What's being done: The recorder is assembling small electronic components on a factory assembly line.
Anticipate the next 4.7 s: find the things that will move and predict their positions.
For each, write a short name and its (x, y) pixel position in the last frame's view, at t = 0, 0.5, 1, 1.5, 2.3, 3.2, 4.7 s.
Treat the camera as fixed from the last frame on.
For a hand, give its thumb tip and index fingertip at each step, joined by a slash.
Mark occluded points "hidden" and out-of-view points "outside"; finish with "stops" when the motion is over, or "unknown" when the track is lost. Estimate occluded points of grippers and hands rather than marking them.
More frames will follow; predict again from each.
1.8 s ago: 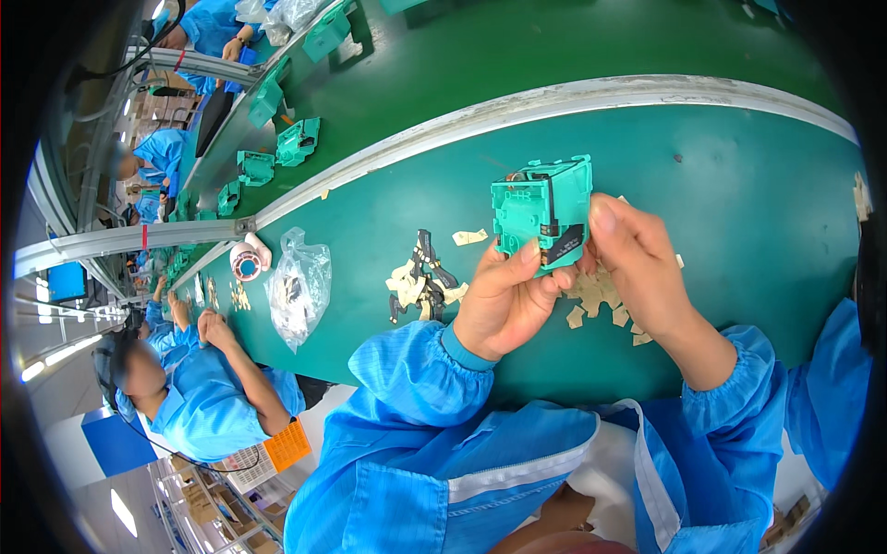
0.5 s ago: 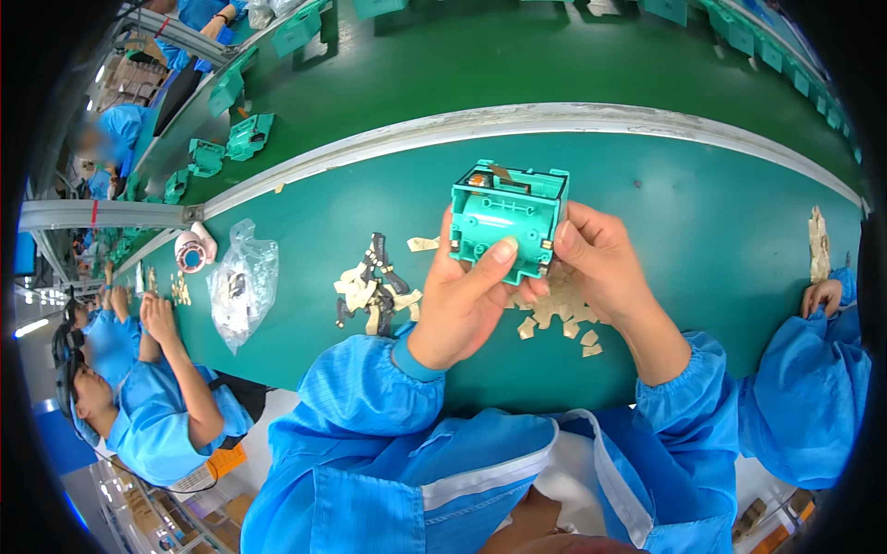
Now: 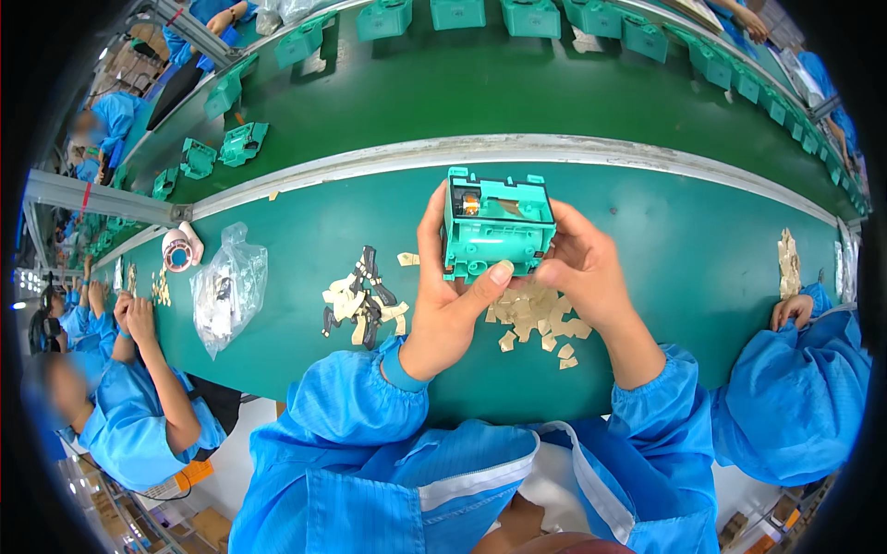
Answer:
green plastic housing: (498, 226) (514, 74) (492, 73) stops
left hand: (508, 266)/(448, 186) (549, 333)/(528, 245) (562, 396)/(572, 362) (540, 349)/(562, 321) (551, 339)/(540, 248) (546, 348)/(516, 339) (548, 338)/(524, 335)
right hand: (541, 249)/(526, 198) (540, 71)/(552, 72) (677, 173)/(664, 194) (697, 182)/(628, 162) (614, 206)/(599, 205) (607, 234)/(612, 236) (641, 188)/(634, 196)

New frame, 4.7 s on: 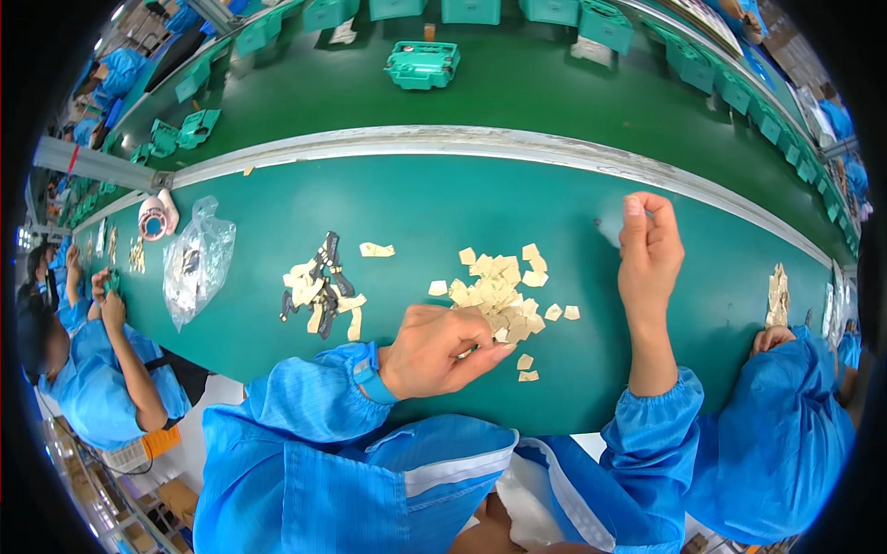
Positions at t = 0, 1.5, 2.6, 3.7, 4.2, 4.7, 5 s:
left hand: (510, 348)/(483, 343) (502, 345)/(491, 341) (507, 341)/(493, 340) (505, 345)/(491, 341) (502, 348)/(486, 343) (508, 347)/(494, 343) (509, 342)/(499, 336)
right hand: (634, 200)/(626, 207) (501, 328)/(506, 322) (507, 323)/(510, 321) (506, 326)/(513, 324) (502, 330)/(513, 326) (509, 328)/(517, 327) (511, 326)/(521, 323)

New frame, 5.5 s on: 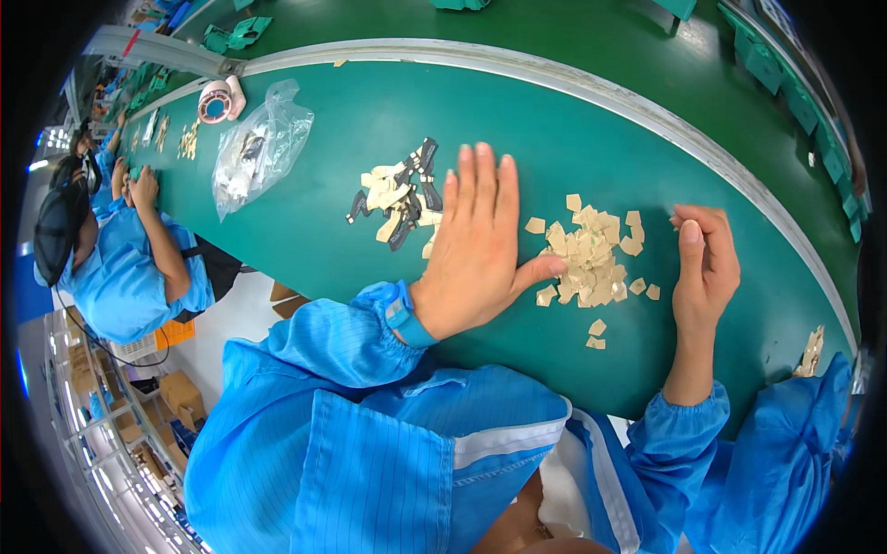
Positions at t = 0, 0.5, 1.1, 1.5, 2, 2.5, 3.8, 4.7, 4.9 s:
pile of black and cream adhesive strips: (398, 195) (398, 195) (398, 195) (431, 161) (411, 153) stops
left hand: (554, 265)/(509, 163) (477, 252)/(455, 163) (425, 266)/(357, 153) (454, 178)/(469, 135) (579, 281)/(613, 214) (446, 258)/(423, 197) (555, 208)/(552, 141) (547, 218)/(547, 166) (554, 214)/(554, 165)
right hand: (689, 220)/(681, 212) (778, 235)/(809, 216) (702, 209)/(704, 187) (703, 216)/(703, 198) (689, 212)/(687, 199) (704, 208)/(699, 194) (687, 226)/(687, 243) stops

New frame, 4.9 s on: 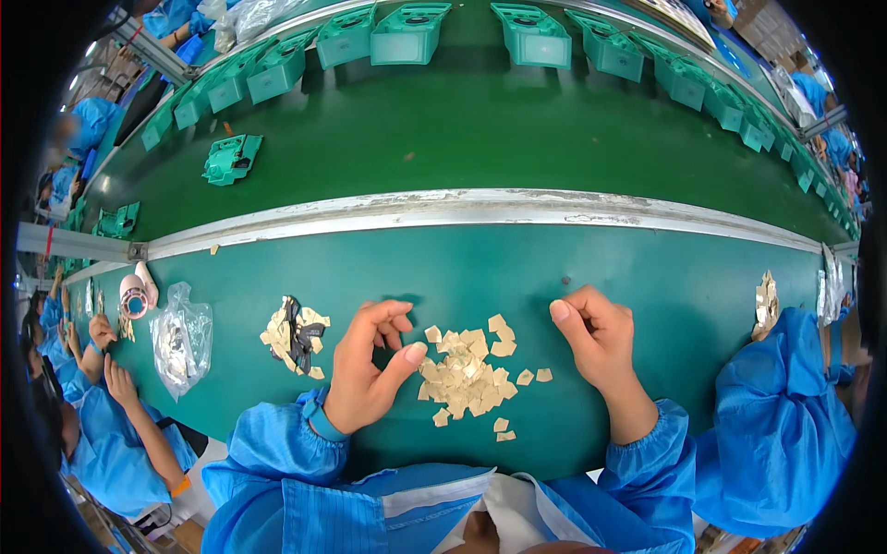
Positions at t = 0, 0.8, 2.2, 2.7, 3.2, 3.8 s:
left hand: (420, 350)/(405, 306) (405, 341)/(401, 308) (392, 327)/(388, 312) (398, 339)/(395, 316) (409, 331)/(402, 288) (421, 373)/(397, 301)
right hand: (552, 304)/(558, 316) (539, 295)/(549, 306) (534, 308)/(544, 319) (536, 310)/(547, 322) (608, 288)/(601, 283) (599, 323)/(598, 322)

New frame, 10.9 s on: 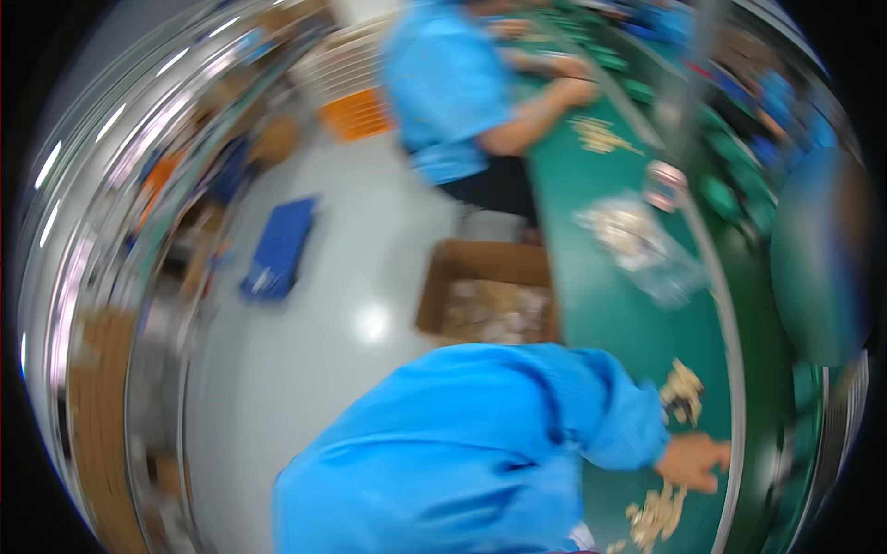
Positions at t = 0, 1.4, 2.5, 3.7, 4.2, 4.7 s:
left hand: (706, 486)/(718, 463) (669, 475)/(681, 461) (661, 471)/(674, 460) stops

